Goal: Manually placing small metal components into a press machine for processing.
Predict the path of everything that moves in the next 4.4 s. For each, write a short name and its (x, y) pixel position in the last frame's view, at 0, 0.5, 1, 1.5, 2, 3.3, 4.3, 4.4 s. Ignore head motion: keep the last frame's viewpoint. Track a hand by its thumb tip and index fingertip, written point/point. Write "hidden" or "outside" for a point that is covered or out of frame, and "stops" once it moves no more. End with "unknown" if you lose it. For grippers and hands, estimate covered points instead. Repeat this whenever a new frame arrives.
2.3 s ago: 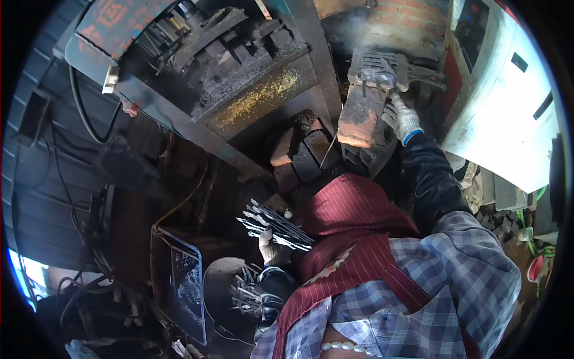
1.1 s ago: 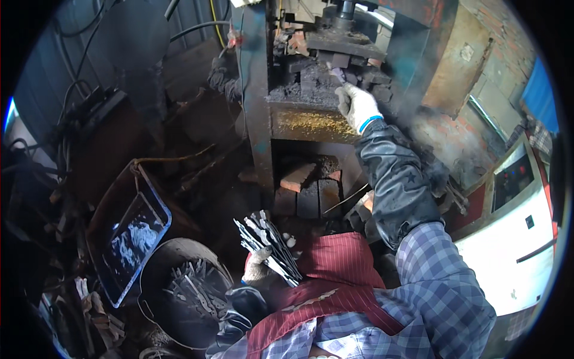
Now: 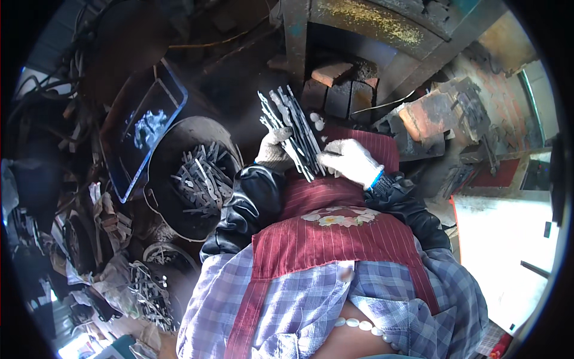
bundle of flat metal blanks: (292, 132) (292, 133) (291, 135) (293, 135) (290, 134) (291, 153) (296, 129) (296, 128)
flat metal plier blank: hidden (364, 113) (459, 141) (463, 128) hidden hidden hidden hidden
left hand: (288, 132)/(311, 113) (283, 130)/(300, 115) (283, 132)/(299, 118) (284, 132)/(299, 117) (285, 134)/(304, 126) (278, 130)/(292, 119) (286, 121)/(301, 111) (287, 122)/(301, 112)
right hand: (322, 157)/(324, 164) (378, 151)/(371, 153) (451, 157)/(447, 156) (462, 141)/(450, 138) (413, 15)/(401, 22) (215, 120)/(211, 115) (441, 124)/(433, 122) (440, 122)/(431, 119)

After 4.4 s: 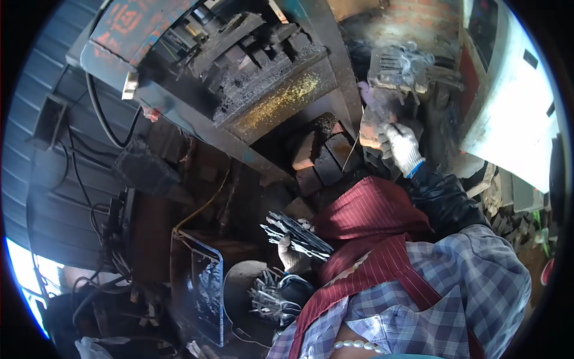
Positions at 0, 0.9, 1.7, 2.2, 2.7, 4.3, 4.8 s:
bundle of flat metal blanks: (297, 236) (291, 242) (295, 249) (317, 246) (306, 240) (296, 235) (298, 236)
flat metal plier blank: (371, 102) hidden hidden hidden hidden (242, 76) (242, 225)
flat metal plier blank: hidden hidden (295, 237) (382, 134) (382, 97) hidden hidden
left hand: (287, 238)/(293, 221) (283, 245)/(295, 225) (291, 253)/(298, 228) (318, 254)/(333, 236) (302, 242)/(306, 222) (296, 236)/(299, 218) (299, 229)/(293, 220)
right hand: (386, 124)/(379, 130) (257, 107)/(266, 124) (342, 246)/(345, 244) (384, 142)/(383, 143) (386, 110)/(385, 113) (260, 80)/(261, 77) (258, 202)/(266, 205)

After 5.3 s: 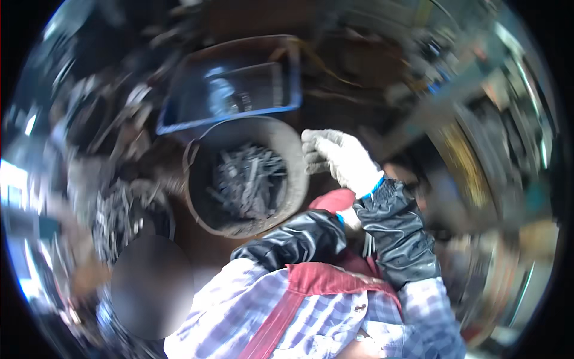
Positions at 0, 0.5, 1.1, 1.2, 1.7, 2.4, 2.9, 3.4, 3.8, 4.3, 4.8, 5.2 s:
bundle of flat metal blanks: (368, 242) (371, 212) (370, 212) (370, 213) (371, 211) (375, 208) stops
flat metal plier blank: (468, 278) (468, 278) (465, 281) (470, 272) (505, 156) hidden hidden hidden hidden (508, 151) (503, 170) (356, 135)
flat metal plier blank: hidden hidden hidden hidden hidden hidden (420, 225) (464, 282) (468, 274) hidden hidden hidden
left hand: (375, 213)/(381, 211) (374, 212)/(380, 208) (374, 213)/(379, 210) (373, 213)/(379, 210) (375, 212)/(382, 211) (379, 207)/(392, 204) (377, 210)/(390, 206) (378, 211)/(387, 209) (376, 212)/(385, 209) (376, 213)/(383, 211) (379, 214)/(388, 208) (386, 213)/(392, 205)
right hand: (322, 138)/(310, 137) (447, 290)/(441, 286) (453, 290)/(448, 285) (457, 285)/(451, 281) (505, 173)/(498, 169) (396, 241)/(392, 238) (413, 260)/(406, 256) (450, 289)/(446, 285) (460, 281)/(457, 275) (498, 198)/(484, 193) (497, 193)/(485, 192) (386, 136)/(372, 153)

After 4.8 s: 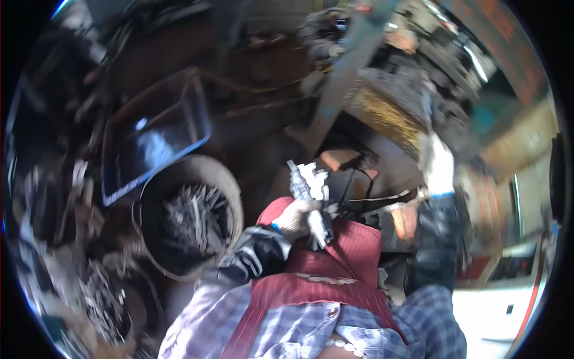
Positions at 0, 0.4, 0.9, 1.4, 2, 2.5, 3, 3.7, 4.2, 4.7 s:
bundle of flat metal blanks: (310, 201) (314, 202) (310, 213) (314, 205) (310, 206) stops
flat metal plier blank: hidden hidden hidden (449, 237) (449, 214) (427, 87) hidden hidden hidden hidden
flat metal plier blank: (428, 109) (256, 145) hidden hidden hidden hidden hidden hidden hidden hidden
flat metal plier blank: hidden hidden hidden hidden hidden hidden hidden (332, 212) (430, 235) (446, 227)
right hand: (433, 134)/(420, 138) (287, 132)/(281, 153) (308, 177)/(301, 171) (445, 245)/(435, 241) (446, 229)/(439, 225) (434, 101)/(423, 101) (397, 156)/(382, 163) (346, 235)/(336, 237) (419, 251)/(413, 247) (439, 236)/(435, 232)

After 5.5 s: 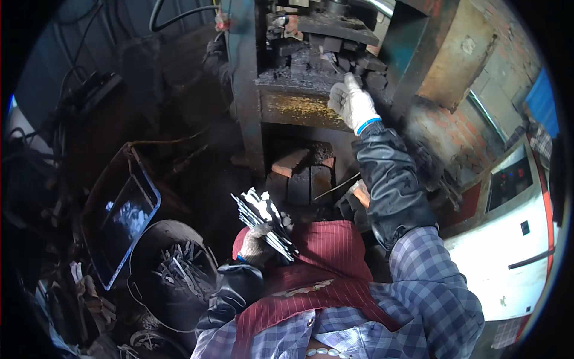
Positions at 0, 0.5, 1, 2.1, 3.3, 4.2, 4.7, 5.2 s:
bundle of flat metal blanks: (265, 224) (268, 220) (290, 244) (266, 225) (264, 227) (276, 235) (263, 224) (265, 230)
flat metal plier blank: (333, 63) (328, 108) (127, 205) hidden hidden hidden hidden hidden
flat metal plier blank: hidden hidden hidden (403, 166) (338, 66) hidden hidden hidden
left hand: (270, 228)/(276, 212) (275, 221)/(281, 208) (278, 217)/(281, 205) (267, 224)/(272, 209) (267, 226)/(273, 210) (274, 230)/(292, 219) (257, 218)/(270, 209) (260, 221)/(271, 207)
right hand: (348, 77)/(337, 88) (338, 125)/(330, 134) (139, 193)/(144, 209) (390, 174)/(389, 166) (348, 77)/(336, 83) (241, 202)/(242, 204) (289, 236)/(291, 229) (300, 236)/(297, 243)

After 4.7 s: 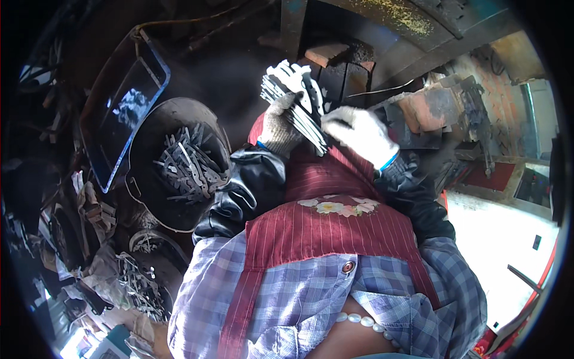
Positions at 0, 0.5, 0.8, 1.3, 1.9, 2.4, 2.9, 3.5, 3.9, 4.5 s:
bundle of flat metal blanks: (295, 105) (296, 112) (302, 111) (302, 113) (301, 112) (301, 112) (304, 119) (310, 130) (311, 140) (289, 113)
flat metal plier blank: hidden (311, 103) (401, 91) (443, 107) (453, 103) hidden hidden hidden hidden hidden
left hand: (289, 96)/(306, 88) (294, 100)/(308, 86) (292, 102)/(310, 89) (292, 104)/(308, 93) (292, 106)/(306, 94) (293, 106)/(308, 89) (299, 108)/(321, 101) (306, 113)/(323, 108) (312, 122)/(329, 117) (272, 96)/(295, 85)
right hand: (327, 123)/(328, 117) (340, 127)/(332, 135) (399, 126)/(393, 121) (435, 114)/(433, 114) (443, 112)/(440, 109) (447, 100)/(437, 91) (309, 77)/(308, 56) (301, 86)/(299, 66) (300, 103)/(290, 96) (299, 134)/(305, 89)

